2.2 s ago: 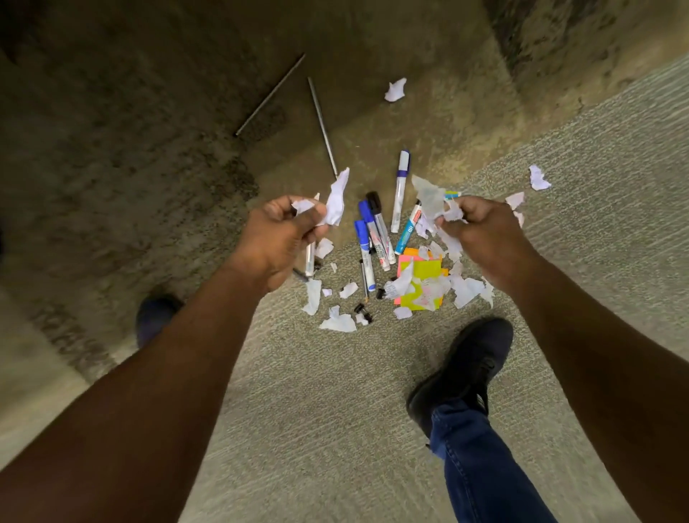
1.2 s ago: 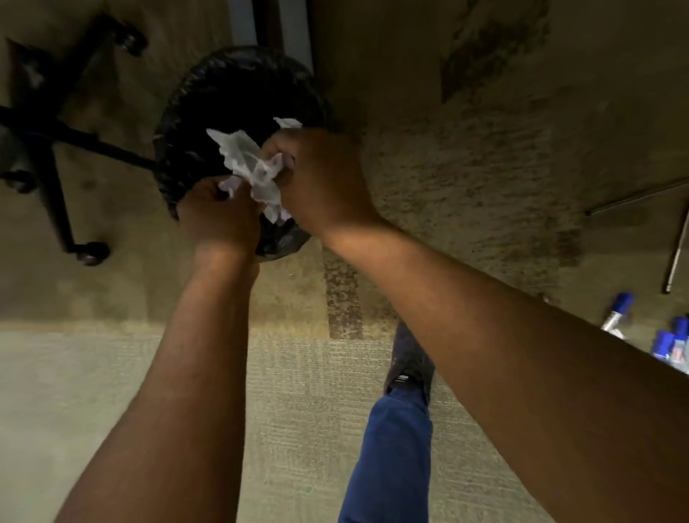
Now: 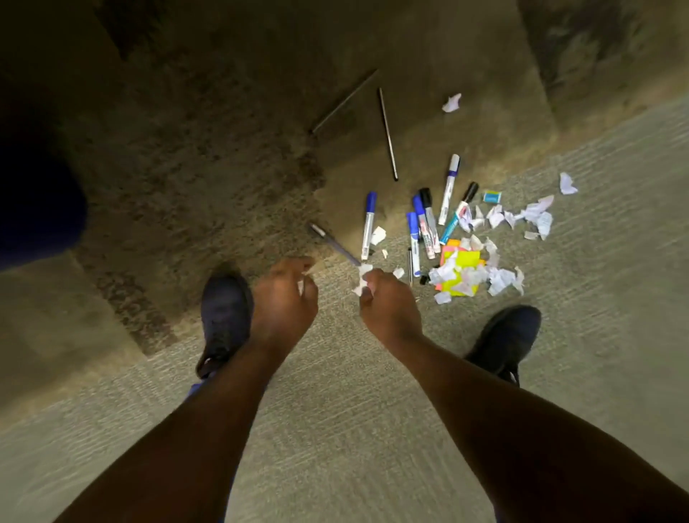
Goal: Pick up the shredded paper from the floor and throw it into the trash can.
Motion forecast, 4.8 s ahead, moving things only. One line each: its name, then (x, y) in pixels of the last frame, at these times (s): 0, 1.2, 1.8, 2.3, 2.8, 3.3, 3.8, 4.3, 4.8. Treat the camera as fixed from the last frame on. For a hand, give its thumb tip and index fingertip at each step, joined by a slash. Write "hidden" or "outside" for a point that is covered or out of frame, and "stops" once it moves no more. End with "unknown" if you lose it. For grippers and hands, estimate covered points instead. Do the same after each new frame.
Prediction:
bunch of white paper scraps: (378, 235) hidden (380, 229) (382, 259) (382, 259) (379, 279) (399, 278) (412, 272) (426, 264)
bunch of white paper scraps: hidden (387, 291) (427, 288) (432, 291) (450, 300) (456, 286) (463, 270) (473, 281) (495, 284)
left hand: (306, 278)/(310, 263) (376, 242)/(386, 232) (370, 234)/(372, 225) (377, 263)/(386, 250) (381, 263)/(381, 255) (382, 286)/(382, 274) (410, 282)/(409, 281) (427, 267)/(430, 255) (435, 265)/(435, 264)
right hand: (368, 292)/(365, 278) (399, 291)/(391, 285) (421, 289)/(427, 291) (430, 291)/(432, 279) (450, 304)/(448, 304) (432, 282)/(440, 257) (456, 270)/(461, 272) (468, 284)/(478, 270) (488, 293)/(495, 282)

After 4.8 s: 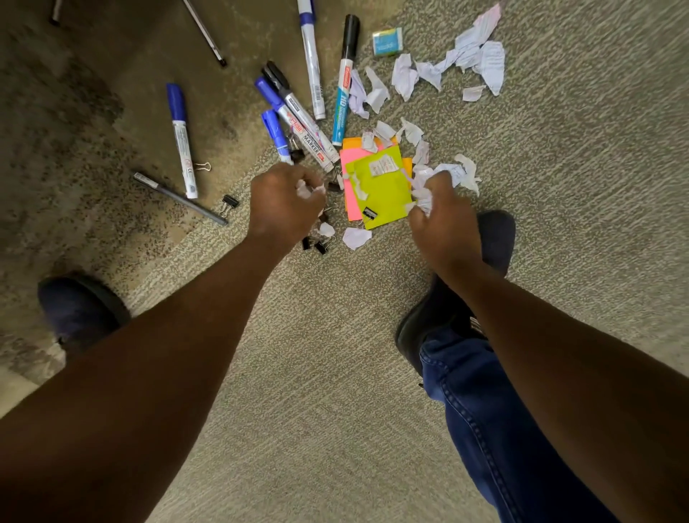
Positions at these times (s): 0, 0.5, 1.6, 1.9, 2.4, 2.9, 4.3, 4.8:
bunch of white paper scraps: (307, 190) (313, 190) outside hidden outside outside hidden hidden
bunch of white paper scraps: (424, 191) (427, 177) outside hidden outside outside hidden hidden
bunch of white paper scraps: hidden hidden outside outside outside outside outside (352, 14)
bunch of white paper scraps: (477, 52) (477, 52) (477, 52) (477, 52) (477, 52) (477, 52) (477, 52) (452, 66)
left hand: (320, 186)/(322, 185) (330, 188)/(327, 187) outside unknown
right hand: (418, 207)/(426, 187) (419, 180)/(450, 136) outside unknown

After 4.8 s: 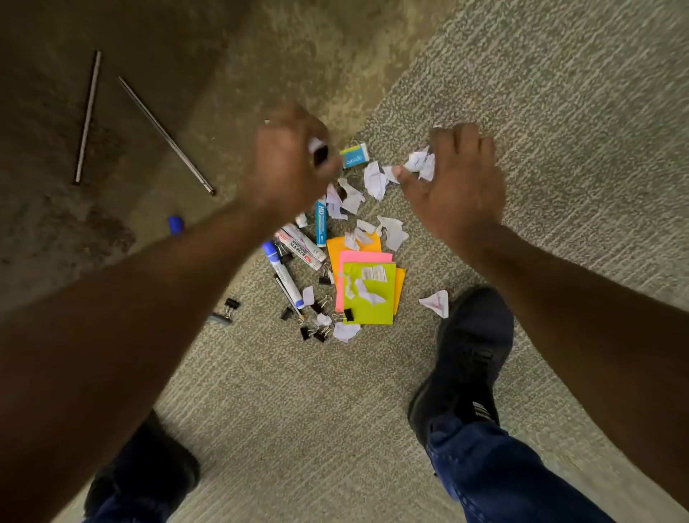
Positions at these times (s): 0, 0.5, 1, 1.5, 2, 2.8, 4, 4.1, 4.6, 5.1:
bunch of white paper scraps: (315, 147) (326, 166) (338, 188) (66, 284) outside outside hidden hidden hidden hidden
bunch of white paper scraps: (420, 164) (378, 178) (423, 173) (132, 254) outside outside hidden hidden hidden hidden
small bunch of white paper scraps: hidden hidden hidden hidden hidden hidden (338, 208) (338, 208) (351, 217) (363, 225)
small bunch of white paper scraps: (393, 232) (393, 232) (393, 232) (393, 232) (393, 232) (393, 232) (393, 232) (393, 232) (417, 213) (440, 194)
left hand: (326, 153)/(318, 143) (333, 205)/(342, 197) (337, 196)/(329, 194) (39, 296)/(36, 306) outside outside (307, 262)/(321, 218) (319, 244)/(341, 203) (330, 222)/(339, 220) (357, 220)/(373, 210)
right hand: (403, 165)/(439, 136) (379, 197)/(376, 178) (413, 177)/(418, 170) (122, 271)/(109, 258) outside outside (404, 260)/(403, 208) (401, 251)/(386, 203) (398, 232)/(392, 231) (440, 196)/(440, 180)

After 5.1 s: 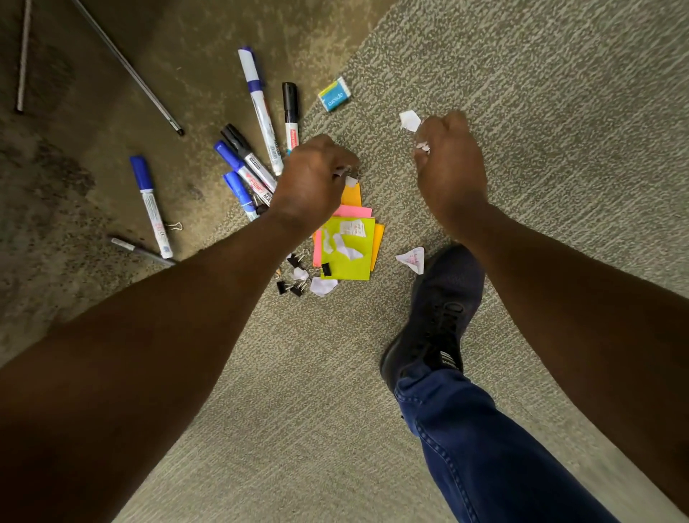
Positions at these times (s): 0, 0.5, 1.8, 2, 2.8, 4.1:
small bunch of white paper scraps: (343, 173) (343, 180) (328, 251) (290, 260) (163, 330) outside
small bunch of white paper scraps: (423, 147) (409, 133) (400, 267) (387, 273) (333, 270) outside
left hand: (337, 169)/(355, 160) (333, 177)/(345, 179) (326, 251)/(327, 242) (301, 263)/(295, 248) (183, 321)/(170, 320) outside
right hand: (423, 148)/(424, 131) (425, 136)/(410, 121) (409, 269)/(403, 261) (386, 275)/(383, 258) (328, 271)/(334, 272) outside

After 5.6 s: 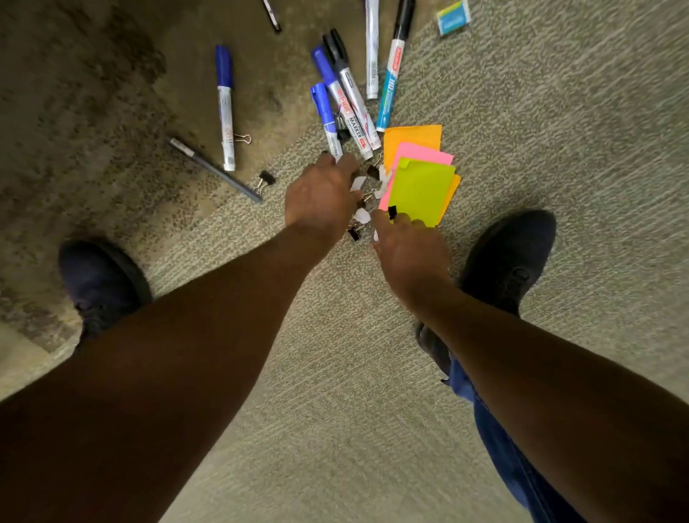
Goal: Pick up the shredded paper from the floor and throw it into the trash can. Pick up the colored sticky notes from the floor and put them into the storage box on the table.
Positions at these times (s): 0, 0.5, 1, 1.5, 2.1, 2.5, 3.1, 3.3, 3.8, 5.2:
tiny white paper scraps: (358, 183) (381, 180) (345, 176) (291, 202) (239, 228) outside outside outside hidden hidden
tiny white paper scraps: (376, 234) (414, 192) (440, 192) (359, 217) (321, 222) outside hidden hidden hidden hidden
left hand: (358, 188)/(351, 170) (382, 200)/(377, 196) (339, 187)/(338, 186) (292, 206)/(293, 194) (234, 228)/(226, 226) outside unknown
right hand: (384, 236)/(382, 215) (410, 188)/(415, 175) (429, 196)/(430, 179) (362, 218)/(365, 212) (309, 219)/(315, 222) outside unknown

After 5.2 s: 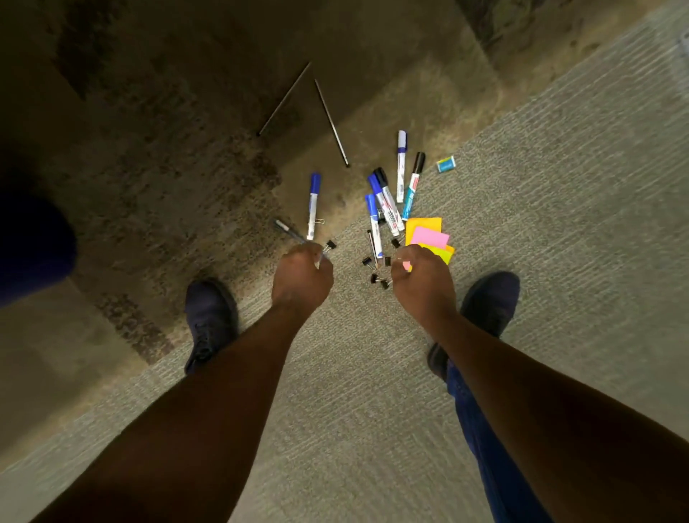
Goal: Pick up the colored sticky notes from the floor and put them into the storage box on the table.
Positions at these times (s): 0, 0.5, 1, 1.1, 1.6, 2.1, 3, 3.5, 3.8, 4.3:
yellow-green sticky note pad: (439, 254) (439, 254) (419, 276) (421, 277) (400, 253) (363, 253) (373, 253) (392, 271) (392, 274) (352, 273)
pink sticky note pad: (430, 238) (430, 238) (430, 238) (430, 238) (430, 238) (418, 257) (409, 268) (412, 267) (408, 250) (356, 244)
orange sticky note pad: (450, 250) (450, 250) (450, 250) (450, 250) (450, 250) hidden hidden (417, 290) (421, 269) (371, 246)
orange sticky note pad: (422, 225) (422, 225) (422, 225) (422, 225) (422, 225) (422, 225) (422, 225) (422, 225) (422, 225) (417, 254)
left hand: (322, 256)/(321, 251) (321, 221)/(316, 217) (375, 236)/(373, 234) (388, 244)/(387, 239) (400, 237)/(394, 234) (366, 238)/(362, 235) (376, 236)/(375, 234) (401, 260)/(398, 250) (397, 260)/(395, 257) (352, 258)/(348, 254)
right hand: (399, 264)/(401, 259) (429, 263)/(444, 249) (426, 277)/(444, 254) (429, 270)/(441, 258) (448, 240)/(454, 237) (428, 268)/(442, 245) (416, 268)/(438, 242) (409, 267)/(403, 263) (411, 231)/(397, 241) (429, 244)/(424, 224)

